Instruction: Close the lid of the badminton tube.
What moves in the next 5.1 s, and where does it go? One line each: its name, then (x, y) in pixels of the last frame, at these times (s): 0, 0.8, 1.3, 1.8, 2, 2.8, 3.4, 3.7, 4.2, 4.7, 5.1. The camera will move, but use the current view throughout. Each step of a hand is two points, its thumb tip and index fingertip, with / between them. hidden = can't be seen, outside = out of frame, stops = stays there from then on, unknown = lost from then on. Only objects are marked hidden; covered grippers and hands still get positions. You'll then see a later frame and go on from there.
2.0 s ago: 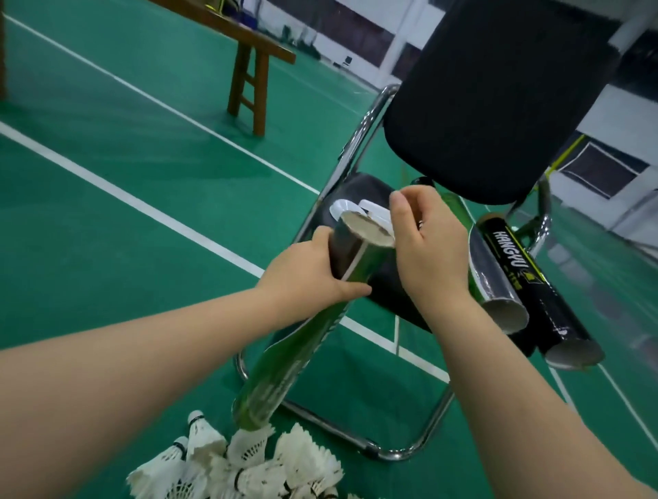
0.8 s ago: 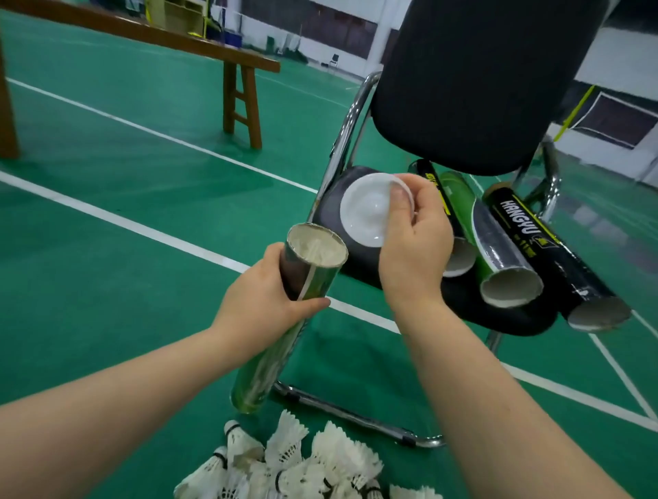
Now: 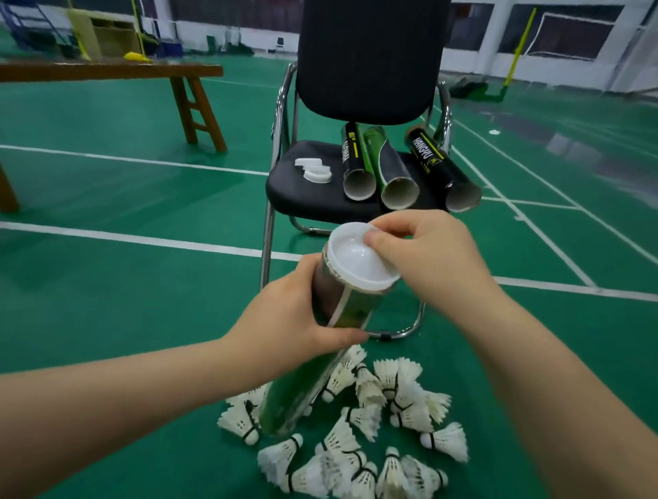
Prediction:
green and silver shuttlecock tube: (319, 340) (280, 481) (274, 458) (271, 458) (267, 454) (258, 488) (236, 373) (281, 255) (373, 118) (440, 151) (429, 174)
white plastic tube lid: (362, 256) (294, 386) (292, 379) (285, 377) (280, 375) (273, 390) (237, 362) (282, 252) (386, 184) (440, 196) (440, 215)
left hand: (370, 336)/(343, 268) (315, 471)/(294, 401) (284, 363)/(299, 355) (268, 382)/(295, 363) (253, 381)/(287, 356) (243, 390)/(262, 384) (203, 330)/(229, 325) (260, 231)/(281, 206) (396, 183)/(390, 131) (437, 193)/(441, 158) (421, 218)/(421, 179)
right hand: (367, 228)/(354, 238) (313, 365)/(308, 376) (305, 355)/(301, 366) (305, 363)/(299, 371) (292, 358)/(287, 366) (277, 367)/(272, 375) (209, 385)/(215, 332) (265, 265)/(260, 197) (384, 187)/(384, 129) (438, 198)/(439, 157) (440, 214)/(460, 196)

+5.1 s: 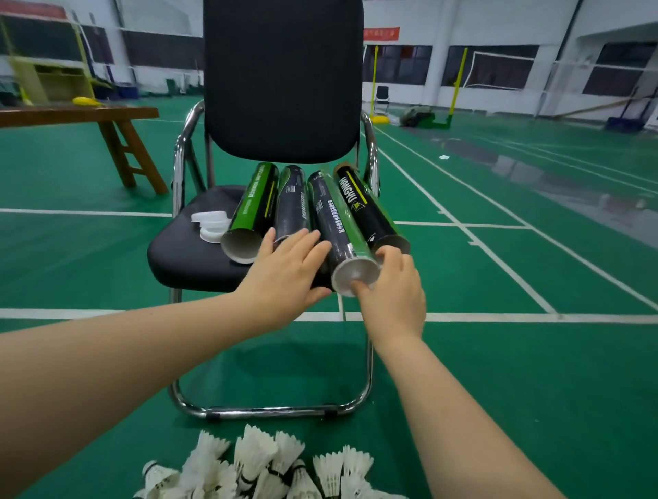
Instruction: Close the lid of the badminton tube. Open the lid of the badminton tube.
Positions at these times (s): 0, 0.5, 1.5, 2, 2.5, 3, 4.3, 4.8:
green and silver shuttlecock tube: (338, 226) (330, 216) stops
white plastic tube lid: (357, 277) (352, 256) stops
black and green shuttlecock tube: (253, 211) (250, 204) (255, 210) (258, 210) (258, 214) (256, 237) (213, 398) (129, 486)
left hand: (331, 285)/(327, 235) (281, 265)/(276, 219) (244, 268)/(261, 230) (248, 251)/(262, 221) (231, 248)/(259, 213) (244, 304)/(262, 267) outside/(330, 424) outside/(212, 449)
right hand: (355, 277)/(377, 251) (340, 280)/(346, 257) (285, 288)/(282, 248) (280, 272)/(290, 239) (283, 284)/(291, 250) (249, 315)/(273, 275) outside outside

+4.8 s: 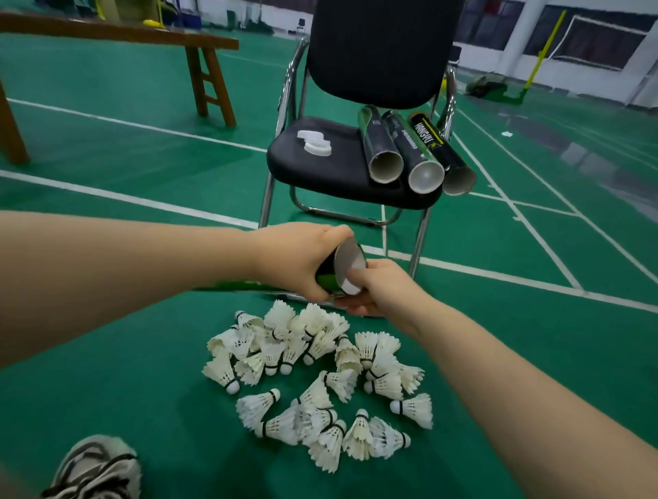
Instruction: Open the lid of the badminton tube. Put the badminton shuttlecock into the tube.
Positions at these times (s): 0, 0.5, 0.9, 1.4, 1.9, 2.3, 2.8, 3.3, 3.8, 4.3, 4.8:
black and green shuttlecock tube: (283, 273) (224, 300) (201, 304) (207, 305) (202, 304) (200, 305) (204, 308) (189, 320) (191, 331) (162, 335) (158, 337)
white feather shuttlecock: (279, 319) (279, 319) (279, 319) (278, 318) (276, 318) (278, 301) (286, 288) (253, 283) hidden hidden hidden
left hand: (335, 293)/(350, 244) (281, 300)/(286, 267) (253, 301)/(255, 270) (255, 303)/(253, 276) (248, 304)/(245, 276) (247, 303)/(242, 275) (248, 307)/(244, 281) (247, 302)/(241, 284) (240, 325)/(237, 303) (216, 323)/(204, 299) (212, 324)/(200, 299)
right hand: (348, 275)/(337, 277) (292, 275)/(284, 285) (282, 287)/(278, 290) (273, 313)/(273, 302) (269, 324)/(276, 305) (284, 284)/(280, 288) (293, 275)/(284, 276) (243, 284)/(243, 291) (234, 300)/(233, 303) (260, 314)/(256, 305) (269, 329)/(259, 333)

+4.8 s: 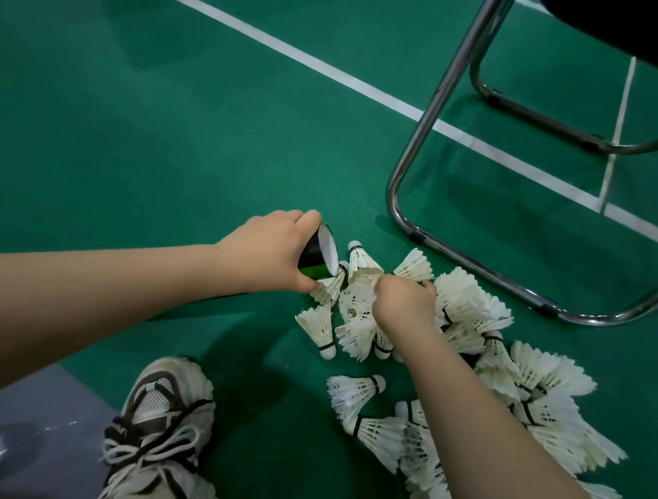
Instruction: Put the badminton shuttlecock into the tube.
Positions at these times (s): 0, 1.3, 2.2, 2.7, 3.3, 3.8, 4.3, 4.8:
black and green shuttlecock tube: (245, 282) (244, 293) (253, 298) (253, 296) (256, 301) (258, 303) (255, 304) (258, 316)
white feather shuttlecock: (358, 301) (350, 247) hidden hidden hidden hidden hidden hidden
white feather shuttlecock: (388, 330) (388, 330) (388, 330) (388, 330) (388, 325) (418, 269) (361, 267) hidden
left hand: (321, 284)/(311, 236) (339, 290)/(328, 243) (349, 300)/(337, 247) (348, 299)/(336, 246) (348, 304)/(338, 250) (349, 307)/(340, 256) (346, 306)/(336, 260) (333, 326)/(333, 275)
right hand: (395, 302)/(379, 298) (360, 297)/(318, 288) (394, 305)/(381, 279) (484, 298)/(482, 284) (403, 319)/(403, 316) (440, 269)/(435, 276) (355, 299)/(340, 284) (323, 303)/(325, 301)

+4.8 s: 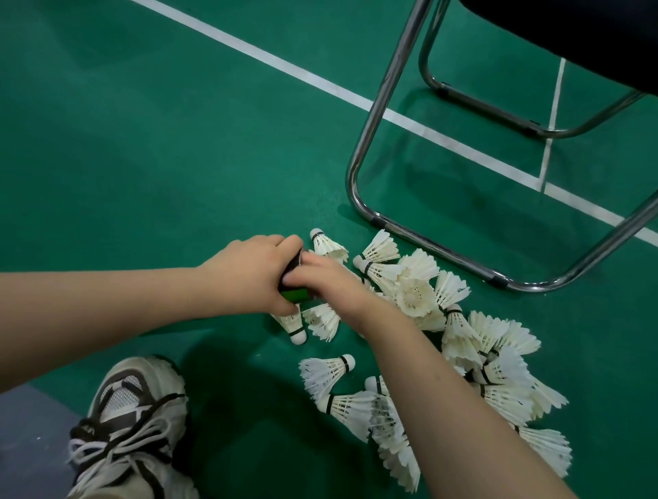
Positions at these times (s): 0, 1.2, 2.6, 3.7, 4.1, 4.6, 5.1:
black and green shuttlecock tube: (221, 306) (176, 306) (192, 325) (237, 346) (240, 356) (238, 358) (232, 348)
white feather shuttlecock: (324, 374) (324, 374) (347, 339) (374, 324) hidden hidden hidden
white feather shuttlecock: (350, 411) (350, 411) (350, 411) (350, 411) (348, 414) (365, 386) (421, 362)
left hand: (296, 309)/(294, 261) (274, 295)/(261, 247) (310, 318)/(299, 267) (361, 360)/(357, 302) (359, 375)/(356, 316) (358, 379)/(356, 317) (355, 362)/(349, 304)
right hand: (284, 286)/(284, 284) (351, 293)/(348, 286) (348, 344)/(357, 348) (381, 309)/(372, 325) (375, 400)/(381, 417) (386, 398)/(377, 401) (446, 367)/(457, 386)

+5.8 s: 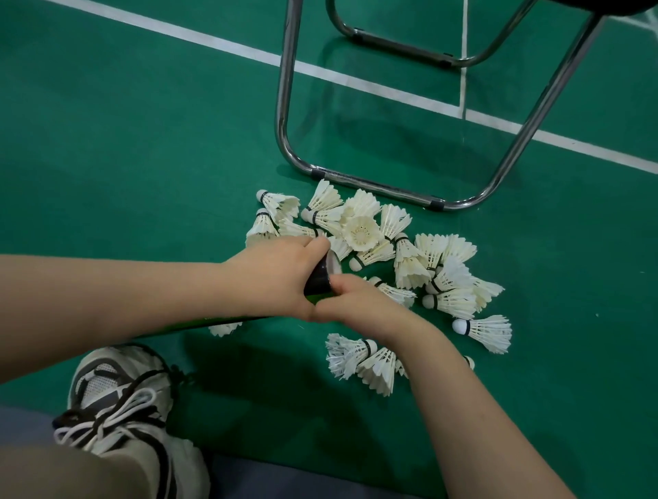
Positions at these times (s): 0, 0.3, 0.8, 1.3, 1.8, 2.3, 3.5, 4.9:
black and green shuttlecock tube: (221, 311) (224, 311) (223, 308) (229, 306) (225, 306) (223, 307) (237, 327) (235, 328)
white feather shuttlecock: (396, 294) (396, 294) (385, 295) (391, 294) (379, 270) (338, 263) hidden hidden
white feather shuttlecock: (349, 354) (349, 354) (349, 354) (349, 354) (349, 354) (349, 354) (340, 353) (346, 303)
left hand: (322, 311)/(318, 262) (324, 317)/(320, 266) (317, 304)/(310, 252) (319, 306)/(309, 256) (320, 305)/(310, 255) (322, 306)/(314, 256) (331, 337)/(328, 278) (331, 336)/(325, 281)
right hand: (310, 317)/(309, 314) (327, 292)/(319, 287) (399, 295)/(397, 280) (373, 300)/(376, 298) (398, 269)/(391, 272) (338, 267)/(328, 278) (336, 359)/(350, 336) (342, 302)/(343, 307)

